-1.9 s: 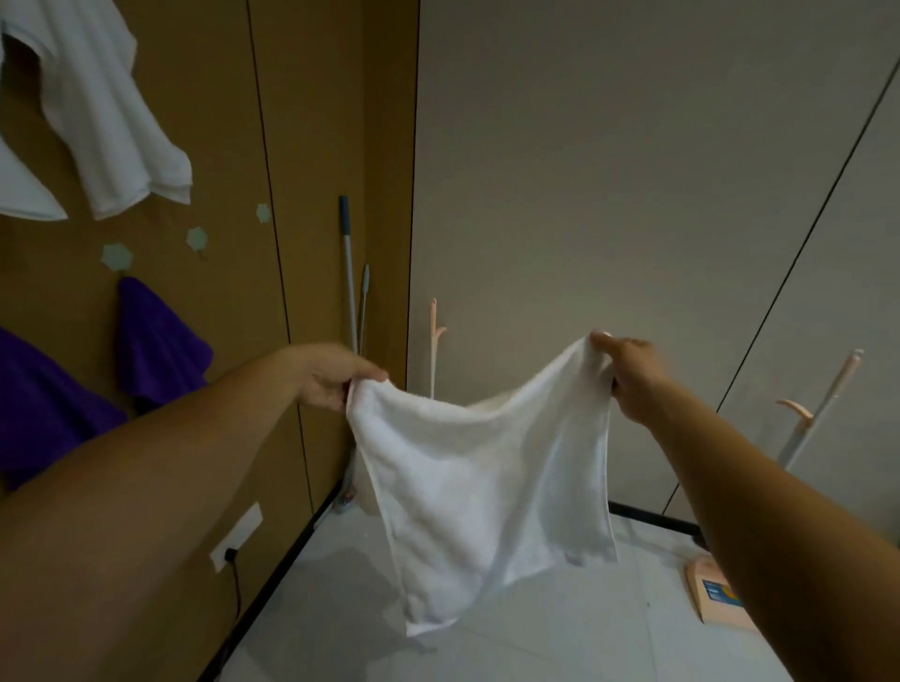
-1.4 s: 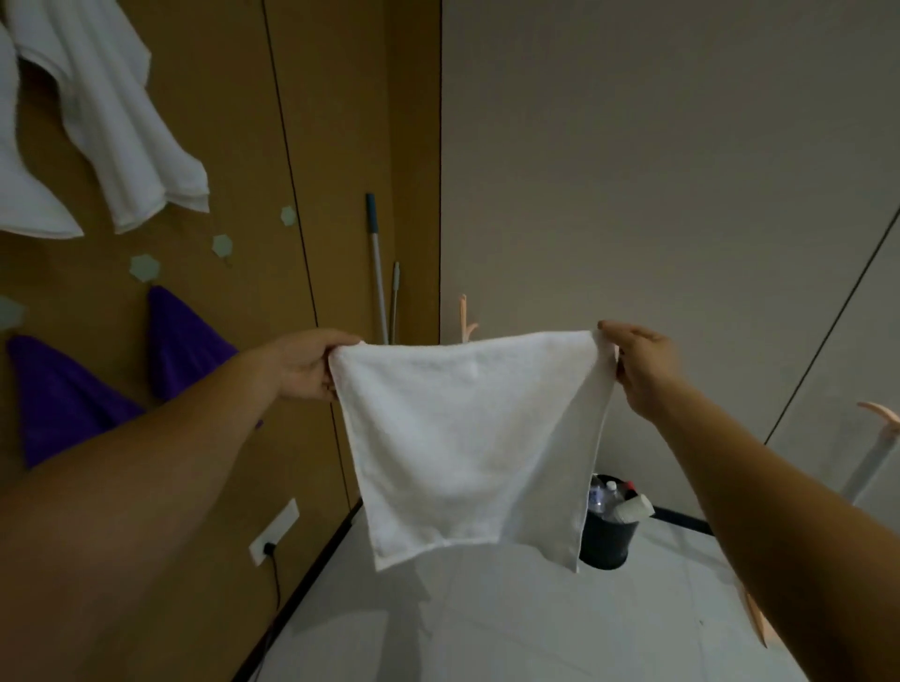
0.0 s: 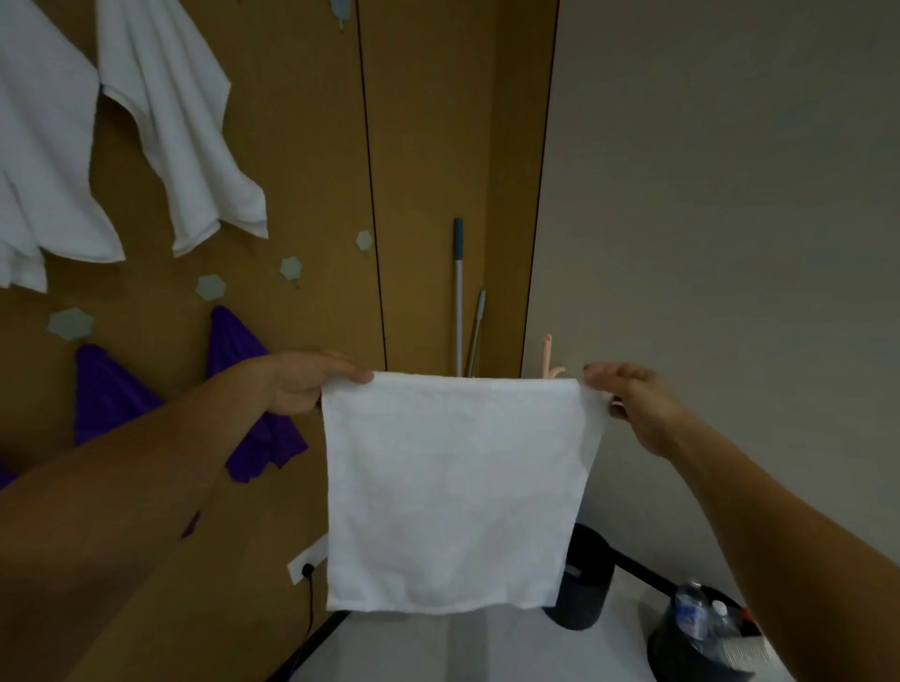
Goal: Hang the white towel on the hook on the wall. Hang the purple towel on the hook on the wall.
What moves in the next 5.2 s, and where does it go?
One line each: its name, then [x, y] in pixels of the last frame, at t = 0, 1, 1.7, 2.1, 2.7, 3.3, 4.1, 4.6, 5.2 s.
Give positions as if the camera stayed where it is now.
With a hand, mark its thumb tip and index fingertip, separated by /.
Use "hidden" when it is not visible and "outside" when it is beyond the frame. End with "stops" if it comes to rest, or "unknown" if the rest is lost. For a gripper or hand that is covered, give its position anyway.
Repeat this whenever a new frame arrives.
white towel: [453, 492] [367, 236] [342, 165] [275, 118] [298, 129] [292, 138] [316, 142] [332, 122] [341, 254]
left hand: [371, 381]/[376, 385] [313, 194]/[308, 191] [280, 58]/[274, 80] outside [241, 49]/[216, 59] [266, 45]/outside [281, 98]/[261, 101] [299, 217]/[281, 211] [358, 340]/[333, 322]
right hand: [583, 380]/[583, 374] [450, 196]/[448, 195] [321, 70]/[338, 83] outside [268, 39]/[289, 25] [257, 53]/[257, 15] [272, 114]/[274, 114] [301, 182]/[311, 167] [377, 316]/[406, 300]

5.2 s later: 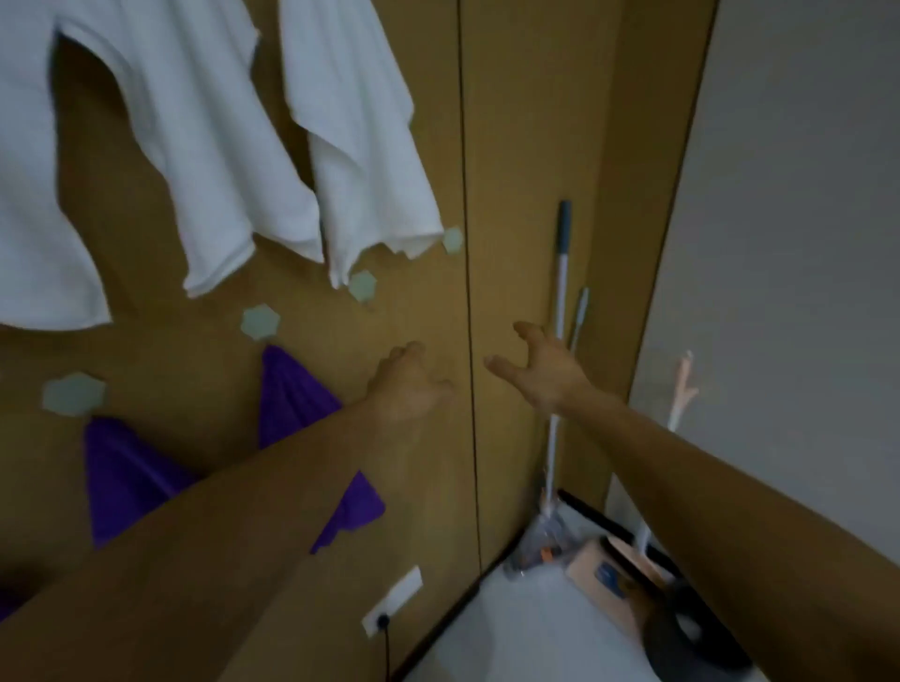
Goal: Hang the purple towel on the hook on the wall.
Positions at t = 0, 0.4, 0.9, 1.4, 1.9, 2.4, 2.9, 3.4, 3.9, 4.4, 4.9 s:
left hand: [454, 385]/[415, 354] [677, 635]/[639, 582] outside outside outside outside outside outside outside [548, 643]/outside [424, 567]/[430, 593]
right hand: [484, 355]/[517, 323] [744, 630]/[764, 607] outside outside outside outside outside outside unknown

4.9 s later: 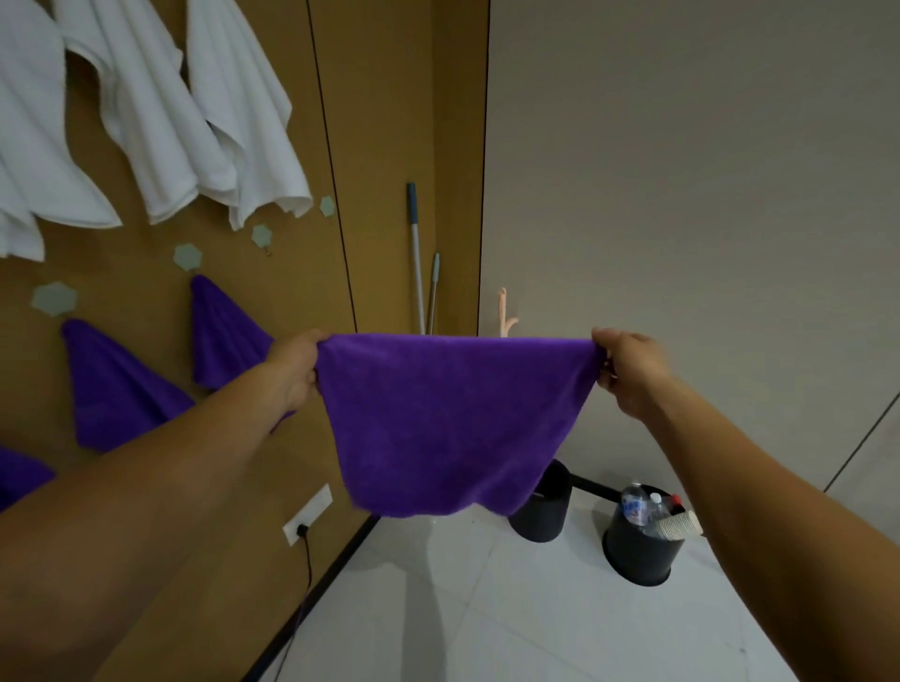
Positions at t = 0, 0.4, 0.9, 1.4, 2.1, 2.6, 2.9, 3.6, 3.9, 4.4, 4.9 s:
purple towel: [450, 422] [452, 422] [465, 428] [419, 413] [334, 343] [333, 343] [328, 316] [302, 320] [299, 325] [298, 326] [298, 341]
left hand: [334, 337]/[338, 346] [328, 334]/[328, 332] [329, 354]/[336, 345] [282, 361]/[276, 336] [217, 282]/[209, 289] [314, 278]/[305, 283] [294, 258]/[293, 274] [271, 293]/[268, 299] [277, 298]/[260, 302] [298, 298]/[264, 270] [292, 336]/[281, 333]
right hand: [588, 338]/[589, 344] [586, 331]/[579, 322] [570, 343]/[578, 326] [515, 322]/[519, 313] [403, 257]/[396, 257] [345, 262]/[349, 263] [323, 251]/[323, 257] [278, 262]/[290, 261] [295, 277]/[293, 262] [293, 293]/[275, 278] [315, 329]/[293, 310]

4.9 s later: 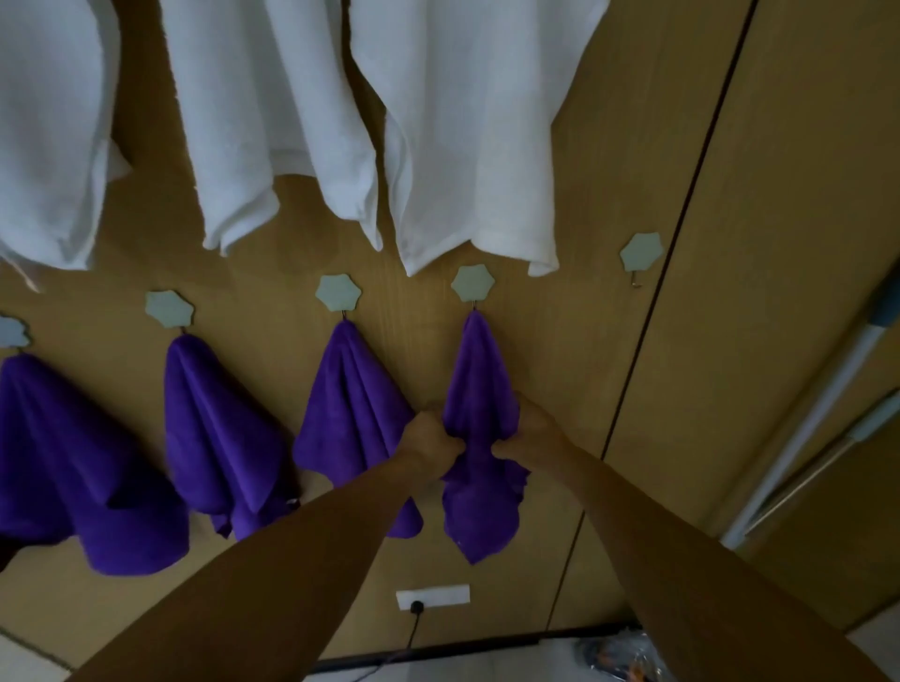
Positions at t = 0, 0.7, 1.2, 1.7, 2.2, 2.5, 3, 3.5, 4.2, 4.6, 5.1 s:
left hand: [458, 443]/[453, 424] [463, 553]/[448, 544] outside unknown
right hand: [492, 454]/[491, 399] [503, 570]/[558, 531] outside unknown

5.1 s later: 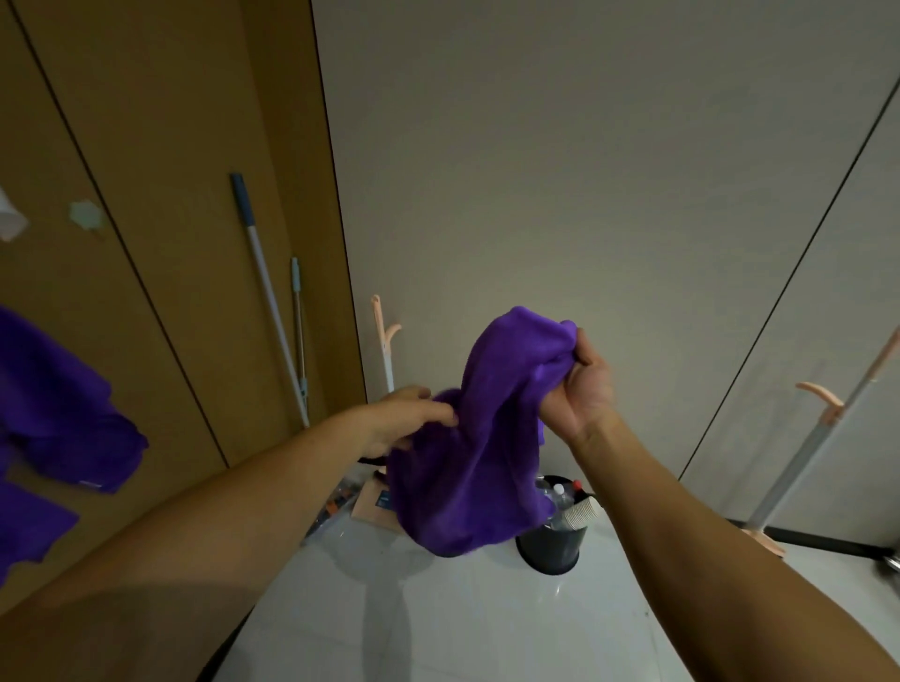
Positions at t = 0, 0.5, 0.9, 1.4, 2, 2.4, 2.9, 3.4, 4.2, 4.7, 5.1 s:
purple towel: [478, 443] [514, 445] [464, 452] [420, 439] [347, 436] [311, 404] [300, 394] [297, 374] [232, 353] [175, 309] [136, 289]
left hand: [461, 424]/[446, 411] [507, 450]/[492, 451] [442, 342]/[452, 344] [306, 349]/[316, 358] [200, 387]/[202, 377] [177, 370]/[189, 338] [157, 359]/[163, 349] [226, 341]/[209, 353] [117, 291]/[125, 275] [110, 230]/[111, 236] [47, 220]/[42, 235]
right hand: [565, 329]/[537, 331] [579, 300]/[527, 293] [524, 387]/[514, 388] [502, 358]/[496, 357] [438, 351]/[438, 320] [409, 315]/[412, 302] [377, 301]/[375, 284] [329, 301]/[333, 300] [213, 271]/[209, 267] [154, 228]/[161, 240] [102, 209]/[110, 220]

